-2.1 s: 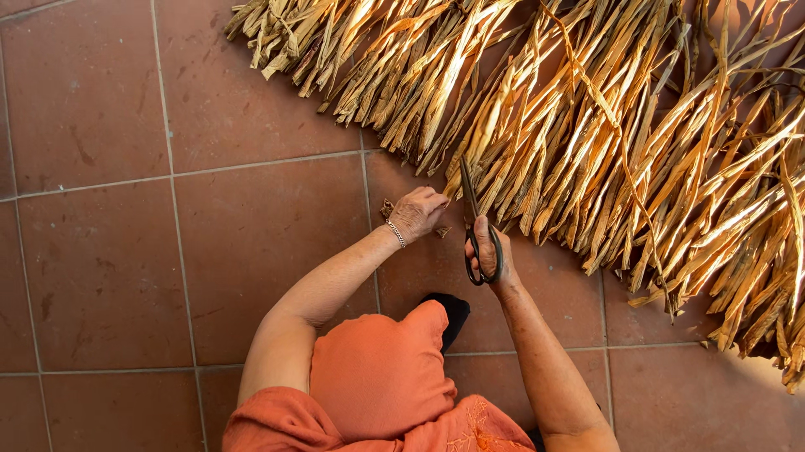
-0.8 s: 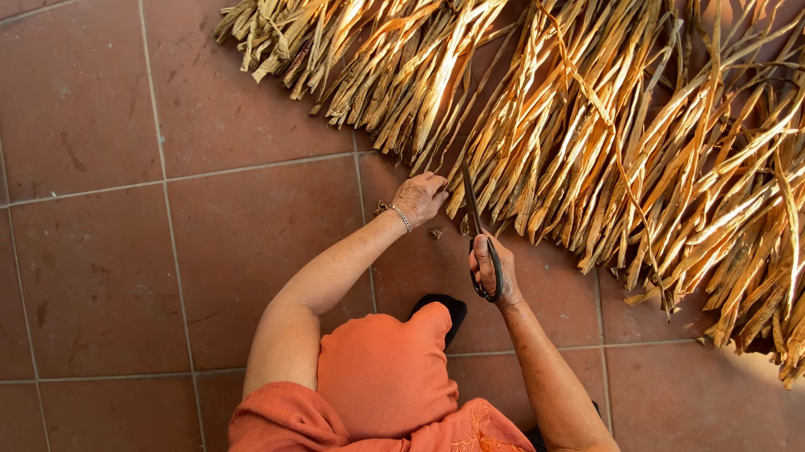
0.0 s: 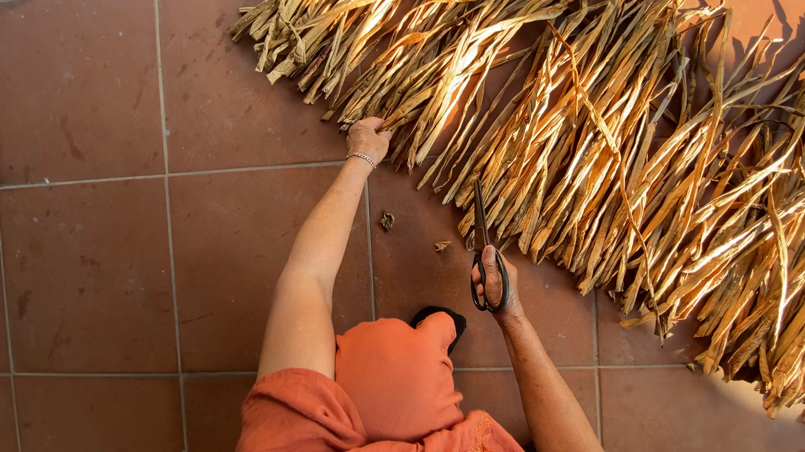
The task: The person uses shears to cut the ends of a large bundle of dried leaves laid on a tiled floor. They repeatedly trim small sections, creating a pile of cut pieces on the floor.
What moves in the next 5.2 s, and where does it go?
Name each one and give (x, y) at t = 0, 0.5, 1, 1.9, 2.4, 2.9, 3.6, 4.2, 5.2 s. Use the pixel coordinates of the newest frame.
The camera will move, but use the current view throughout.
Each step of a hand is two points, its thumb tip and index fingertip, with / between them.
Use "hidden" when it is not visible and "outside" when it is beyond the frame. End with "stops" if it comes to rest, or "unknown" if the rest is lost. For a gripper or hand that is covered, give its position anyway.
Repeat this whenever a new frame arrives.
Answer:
black-handled metal shears: (484, 249) (481, 247) (478, 246) (456, 248) (460, 231) (466, 231) (458, 237) (447, 228) (441, 216)
left hand: (393, 130)/(387, 120) (423, 146)/(424, 144) (417, 160)/(412, 163) (437, 168)/(437, 161) (438, 169)/(428, 162) (429, 185)/(425, 179) (407, 160)/(404, 159) (417, 173)/(416, 174) (401, 164)/(404, 161)
right hand: (489, 246)/(480, 270) (486, 245)/(475, 270) (481, 247)/(472, 267) (464, 249)/(451, 238) (460, 233)/(453, 229) (468, 226)/(464, 252) (462, 234)/(455, 257) (450, 227)/(440, 234) (446, 212)/(447, 242)

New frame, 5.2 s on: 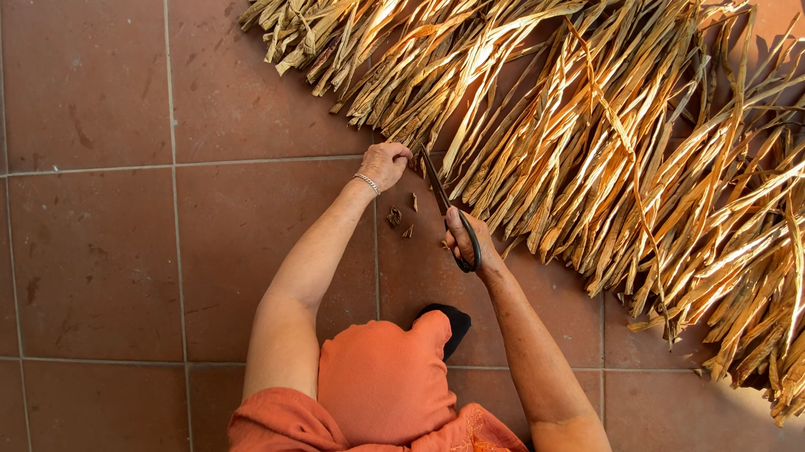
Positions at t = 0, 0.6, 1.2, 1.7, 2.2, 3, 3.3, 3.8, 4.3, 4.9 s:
black-handled metal shears: (448, 212) (466, 226) (457, 231) (452, 234) (456, 222) (468, 231) (474, 230) (463, 224) (448, 221) (457, 223)
left hand: (409, 158)/(412, 156) (417, 155)/(415, 155) (416, 161)/(411, 159) (418, 172)/(409, 157) (418, 172)/(407, 163) (400, 147)/(390, 132) (404, 137)/(398, 127) (404, 151)/(403, 141) (416, 164)/(406, 145) (418, 166)/(412, 157)
right hand: (453, 208)/(453, 238) (468, 225)/(464, 251) (460, 228)/(454, 252) (457, 230)/(447, 246) (451, 222)/(453, 213) (469, 229)/(470, 249) (477, 225)/(475, 251) (466, 224)/(452, 229) (449, 217)/(440, 221) (457, 218)/(455, 242)

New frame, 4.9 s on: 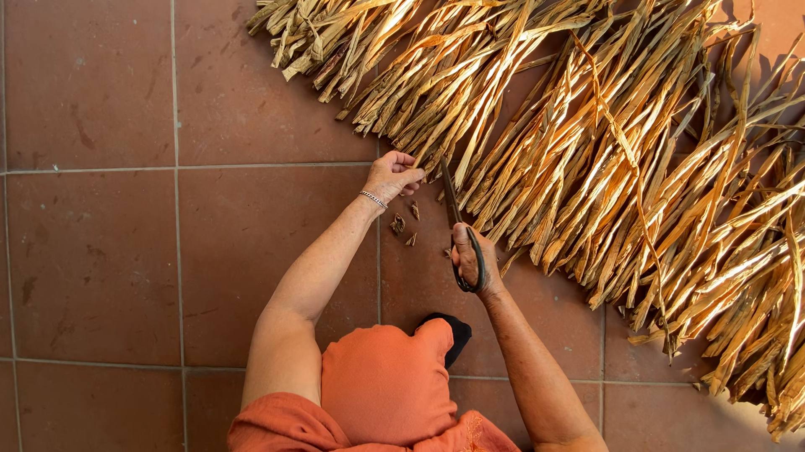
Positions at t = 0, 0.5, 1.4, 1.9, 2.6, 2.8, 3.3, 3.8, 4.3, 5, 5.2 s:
black-handled metal shears: (458, 230) (479, 236) (456, 232) (544, 200) (443, 131) (442, 129) (468, 139) (516, 164) (523, 192) (539, 204) (543, 202)
bunch of dried golden leaves: (311, 28) (311, 28) (311, 28) (311, 28) (311, 28) (311, 28) (311, 28) outside outside outside outside
left hand: (420, 172)/(414, 163) (423, 175)/(426, 167) (435, 179)/(422, 170) (393, 151)/(394, 153) (287, 32)/(288, 35) (356, 27)/(346, 24) (448, 49)/(434, 44) (361, 60)/(316, 19) (375, 49)/(363, 35) (357, 55)/(346, 56) (400, 116)/(391, 95)
right hand: (459, 225)/(456, 249) (481, 235)/(478, 220) (452, 230)/(452, 247) (529, 209)/(533, 200) (455, 141)/(448, 124) (454, 144)/(452, 138) (471, 149)/(475, 139) (519, 178)/(519, 159) (518, 205)/(529, 186) (532, 221)/(547, 201) (535, 221)/(549, 201)

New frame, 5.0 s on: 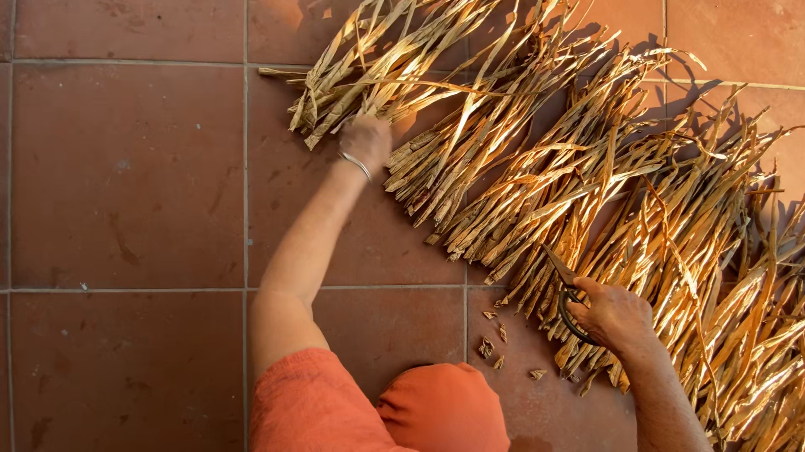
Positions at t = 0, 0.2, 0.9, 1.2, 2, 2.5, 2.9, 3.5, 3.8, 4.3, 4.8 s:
black-handled metal shears: (570, 290) (574, 288) (564, 278) (552, 284) (436, 254) (434, 250) (427, 250) (429, 253) (427, 253) (426, 253) (417, 256)
bunch of dried golden leaves: (381, 60) (374, 100) stops
left hand: (389, 131)/(375, 130) (431, 193)/(420, 171) (406, 144)/(397, 149) (400, 150)/(404, 144) (411, 187)/(409, 179) (408, 188)/(398, 180) (378, 184)/(370, 177) (405, 204)/(400, 209) (399, 199)/(398, 204) (401, 205)/(397, 209) (385, 199)/(383, 203)
right hand: (567, 308)/(575, 285) (569, 307)/(577, 285) (560, 297)/(573, 281) (544, 297)/(554, 281) (441, 256)/(438, 280) (437, 248)/(430, 267) (427, 248)/(423, 266) (428, 252)/(420, 260) (426, 254)/(425, 271) (428, 251)/(421, 266) (416, 255)/(413, 267)

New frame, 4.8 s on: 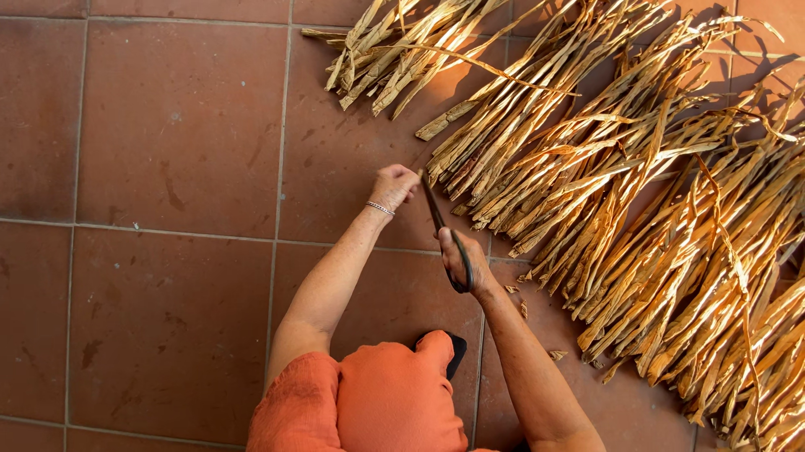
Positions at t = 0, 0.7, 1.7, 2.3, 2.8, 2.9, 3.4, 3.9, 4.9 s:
black-handled metal shears: (444, 234) (494, 267) (467, 259) (461, 246) (481, 252) (483, 253) (489, 262) (490, 262) (465, 259)
small bunch of long dried leaves: (506, 98) (479, 85) (478, 93) stops
left hand: (416, 176)/(414, 179) (413, 159)/(422, 139) (450, 193)/(444, 183) (442, 192)/(433, 186) (438, 177)/(436, 180) (456, 175)/(450, 173) (451, 150)/(439, 153) (437, 147)/(431, 137) (454, 194)/(450, 183)
right hand: (443, 231)/(439, 245) (503, 262)/(479, 264) (473, 257)/(461, 281) (460, 243)/(453, 252) (490, 245)/(468, 253) (492, 248)/(469, 256) (496, 256)/(475, 262) (497, 258)/(477, 264) (471, 256)/(458, 265)

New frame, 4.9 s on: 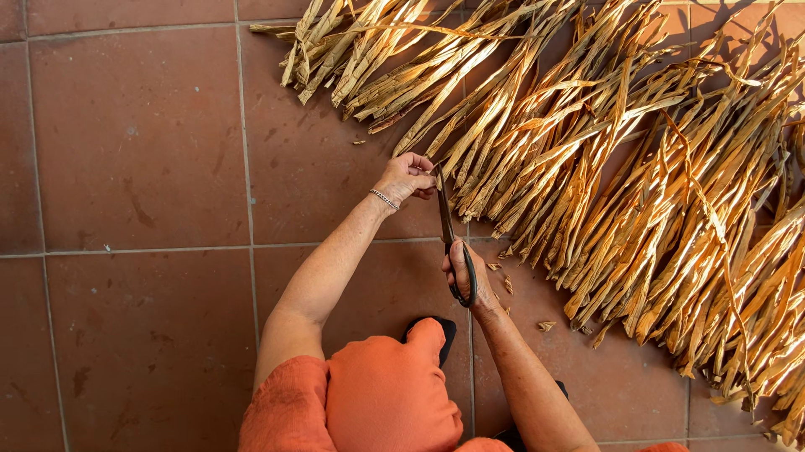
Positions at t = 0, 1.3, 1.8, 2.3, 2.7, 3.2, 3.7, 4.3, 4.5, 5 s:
black-handled metal shears: (452, 244) (483, 251) (481, 261) (456, 265) (456, 258) (453, 250) (471, 260) (496, 266) (488, 266) (461, 261)
left hand: (434, 179)/(429, 169) (428, 178)/(431, 171) (442, 202)/(436, 197) (433, 203)/(427, 192) (434, 203)/(426, 195) (432, 202)/(424, 194) (407, 209)/(400, 216) (456, 200)/(450, 196) (443, 186)/(441, 184) (440, 196)/(436, 197)
right hand: (456, 240)/(446, 250) (489, 248)/(470, 254) (485, 261)/(471, 257) (460, 264)/(451, 259) (457, 256)/(447, 260) (459, 246)/(440, 250) (474, 258)/(459, 258) (501, 263)/(482, 266) (490, 267)/(475, 260) (469, 258)/(450, 257)

